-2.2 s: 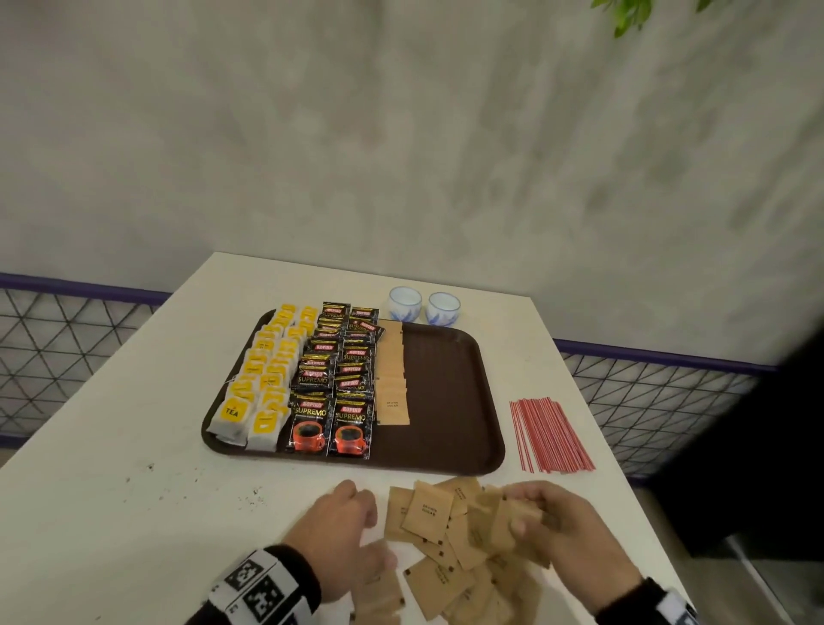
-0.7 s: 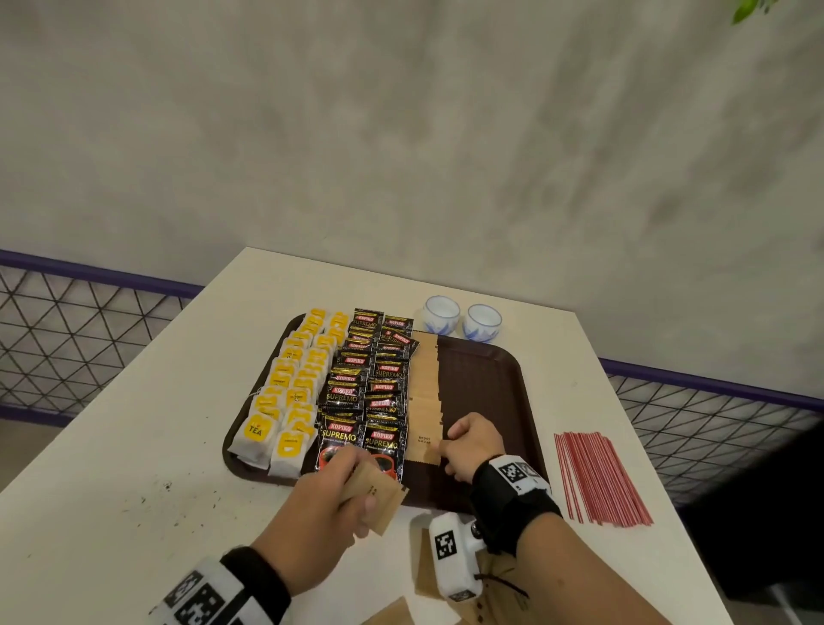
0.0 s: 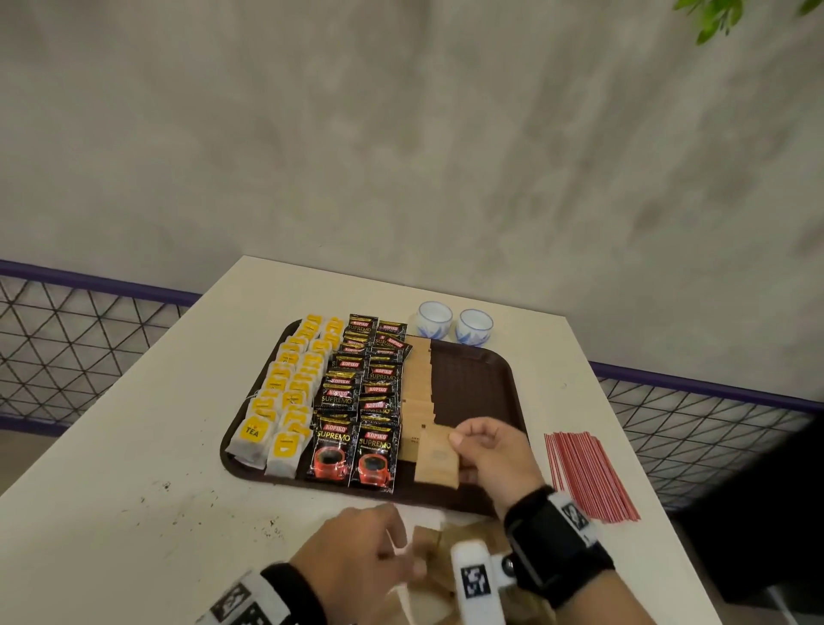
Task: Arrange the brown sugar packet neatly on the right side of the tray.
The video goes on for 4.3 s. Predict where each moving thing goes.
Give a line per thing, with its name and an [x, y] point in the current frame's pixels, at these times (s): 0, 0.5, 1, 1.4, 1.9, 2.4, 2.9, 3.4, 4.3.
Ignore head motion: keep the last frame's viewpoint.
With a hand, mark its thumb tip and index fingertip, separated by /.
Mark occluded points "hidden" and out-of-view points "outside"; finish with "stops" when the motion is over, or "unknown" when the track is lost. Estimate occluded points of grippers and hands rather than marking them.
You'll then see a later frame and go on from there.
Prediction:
brown sugar packet: [438, 456] [420, 454] [415, 453] [416, 452] hidden hidden hidden hidden hidden
brown sugar packet: [391, 610] [398, 613] [395, 549] [411, 499] [415, 470] [417, 461] [417, 463] [413, 465] [418, 470]
left hand: [425, 558]/[410, 548] [380, 574]/[384, 565] [392, 527]/[416, 498] [401, 495]/[394, 465] [364, 480]/[356, 458] [362, 479]/[356, 465] [363, 474]/[358, 463] [356, 472]/[351, 462] outside/[465, 555]
right hand: [451, 441]/[451, 442] [429, 435]/[435, 436] [424, 428]/[440, 427] [421, 511]/[418, 495] [425, 478]/[437, 470] [416, 482]/[426, 471] [428, 475]/[445, 463] [425, 445]/[437, 439] [500, 535]/[496, 484]

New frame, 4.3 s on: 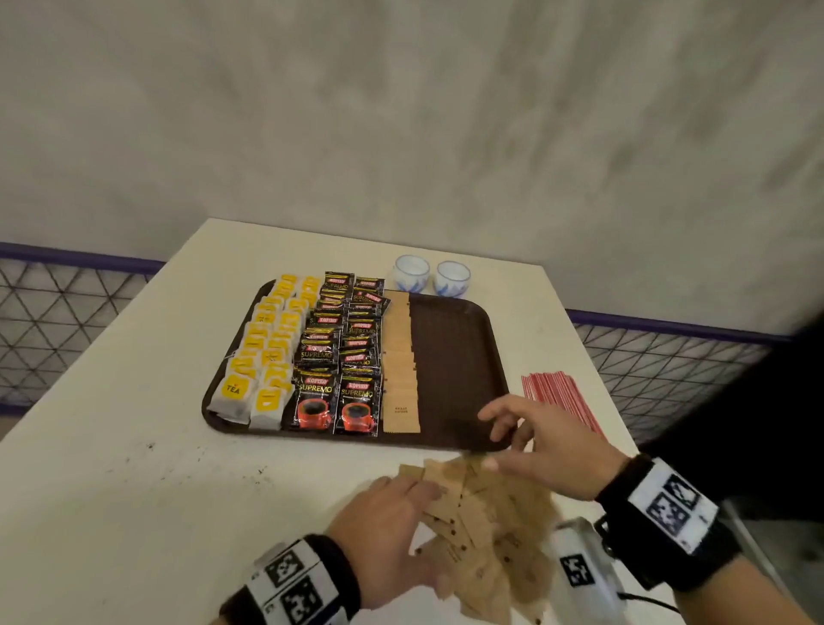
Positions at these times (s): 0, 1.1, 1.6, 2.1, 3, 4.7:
brown sugar packet: hidden [498, 504] [432, 407] [403, 415] stops
brown sugar packet: hidden hidden [379, 472] [336, 467] [423, 500] [343, 406]
brown sugar packet: hidden hidden hidden hidden [517, 471] [427, 305]
left hand: [455, 567]/[448, 484] [438, 511]/[447, 474] [376, 477]/[384, 473] [334, 475]/[334, 477] [424, 510]/[425, 444] [358, 395]/[352, 409]
right hand: [478, 463]/[475, 418] [517, 507]/[515, 496] [442, 386]/[436, 385] [401, 403]/[393, 393] [518, 472]/[514, 471] [429, 310]/[439, 304]

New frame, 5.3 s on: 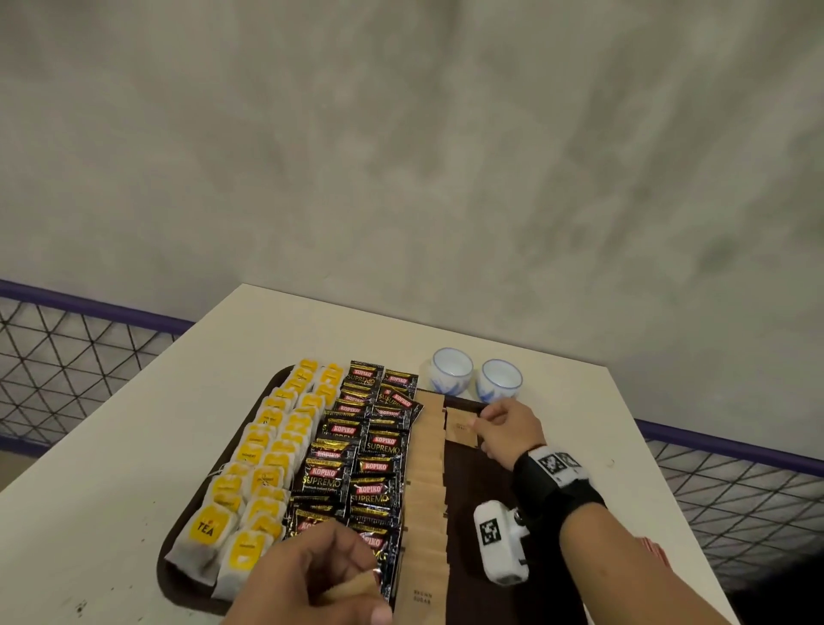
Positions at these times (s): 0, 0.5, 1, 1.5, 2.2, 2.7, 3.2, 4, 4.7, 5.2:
brown sugar packet: [350, 589] [407, 551] [483, 445] [462, 436] [461, 434] [467, 429] [458, 419] stops
left hand: outside/[379, 578] [443, 583]/[419, 522] [396, 533]/[383, 508] [372, 553]/[356, 523] [343, 563]/[349, 512] [338, 562]/[342, 515] [344, 555]/[341, 513] [354, 567]/[345, 525] [345, 560]/[345, 537] [345, 575]/[348, 557]
right hand: [469, 420]/[479, 418] [437, 548]/[412, 537] [490, 450]/[491, 421] [471, 430]/[481, 414] [461, 426]/[471, 418] [479, 414]/[478, 414] [470, 404]/[470, 404] [449, 428]/[477, 430] [469, 450]/[479, 412] [473, 430]/[490, 403]

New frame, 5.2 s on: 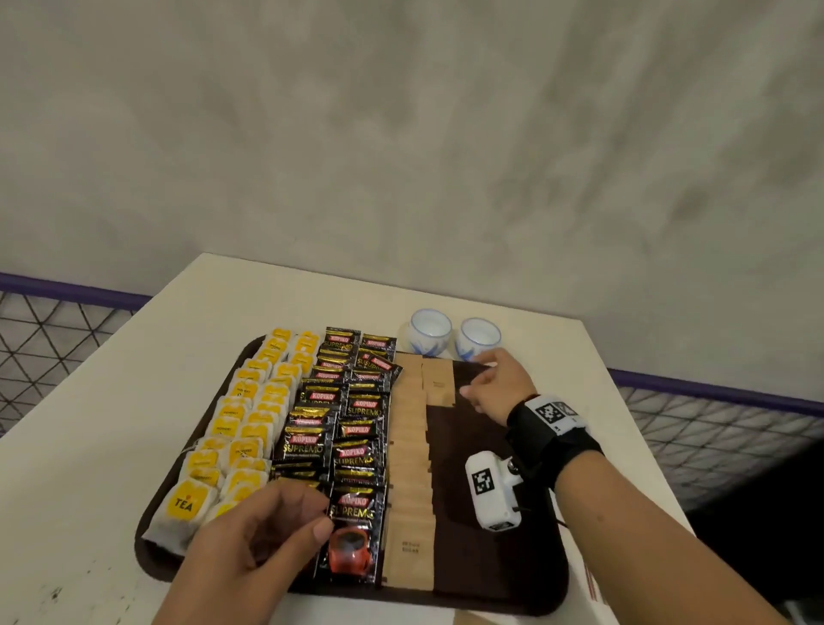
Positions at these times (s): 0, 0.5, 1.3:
left hand: [333, 543]/[335, 526] outside outside
right hand: [456, 392]/[472, 364] outside outside

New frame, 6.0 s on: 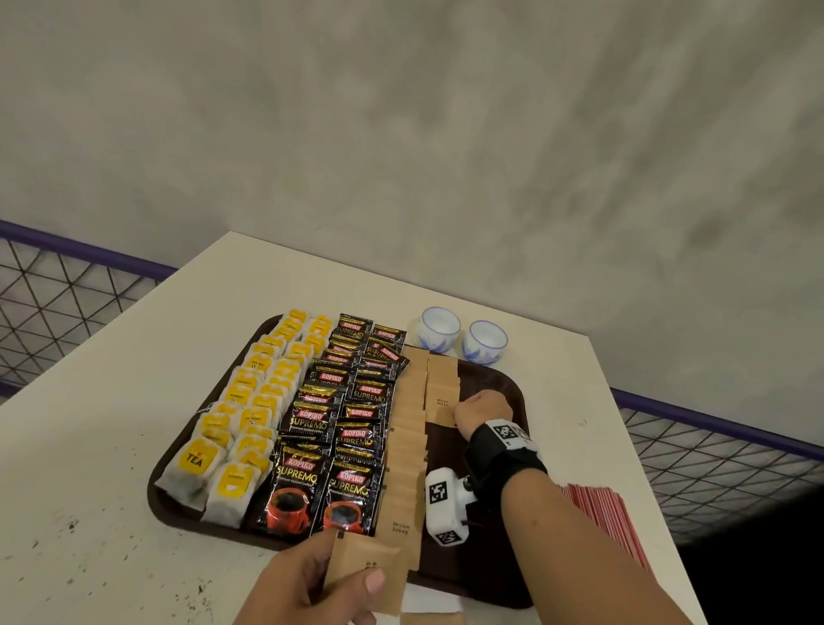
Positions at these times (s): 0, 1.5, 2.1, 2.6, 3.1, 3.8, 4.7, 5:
brown sugar packet: [367, 571] [465, 410] [449, 421] [445, 416] [443, 420] [448, 443] hidden hidden
brown sugar packet: hidden outside outside outside outside outside [442, 429] [442, 430]
brown sugar packet: [431, 619] [431, 619] [431, 619] [431, 619] [431, 619] [431, 619] outside [418, 612]
left hand: [344, 596]/[347, 576] outside outside outside outside [427, 589]/[422, 586] outside/[413, 614] [402, 587]/[414, 595]
right hand: [457, 407]/[461, 413] [474, 435]/[479, 420] [464, 425]/[463, 433] [450, 436]/[448, 444] [458, 435]/[457, 446] [433, 624]/[421, 592] [449, 436]/[464, 417] [451, 429]/[466, 411]

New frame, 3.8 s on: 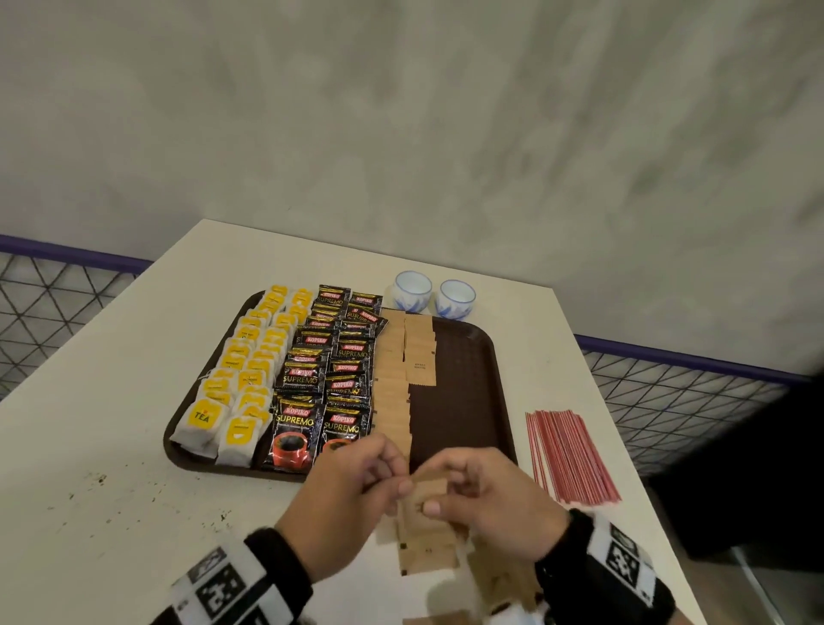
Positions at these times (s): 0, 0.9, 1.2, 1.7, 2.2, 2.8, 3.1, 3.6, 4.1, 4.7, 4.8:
brown sugar packet: [424, 504] [422, 374] [422, 376] [419, 372] hidden hidden hidden hidden hidden hidden hidden
brown sugar packet: [427, 552] [419, 564] [411, 514] [405, 441] [430, 387] [424, 385] [421, 388] hidden hidden hidden hidden
brown sugar packet: hidden hidden hidden hidden hidden [421, 560] [387, 462] [445, 393] [426, 394] [426, 407] [426, 407]
brown sugar packet: hidden hidden hidden hidden hidden hidden hidden hidden [443, 588] [441, 448] [487, 432]
left hand: [412, 482]/[407, 479] [394, 536]/[407, 517] [393, 488]/[404, 492] [397, 455]/[394, 439] [438, 587]/[426, 597] [410, 533]/[418, 518] [388, 465]/[390, 455] [448, 605]/[442, 624] [441, 600]/[416, 578] [447, 486]/[421, 448] [485, 565]/[451, 498]
right hand: [419, 507]/[408, 486] [429, 381]/[440, 362] [430, 375]/[442, 357] [417, 435]/[413, 419] [442, 383]/[440, 373] [434, 374]/[446, 368] [417, 443]/[411, 433] [459, 394]/[455, 383] [432, 391]/[449, 372] [448, 448]/[439, 436] [489, 434]/[481, 417]

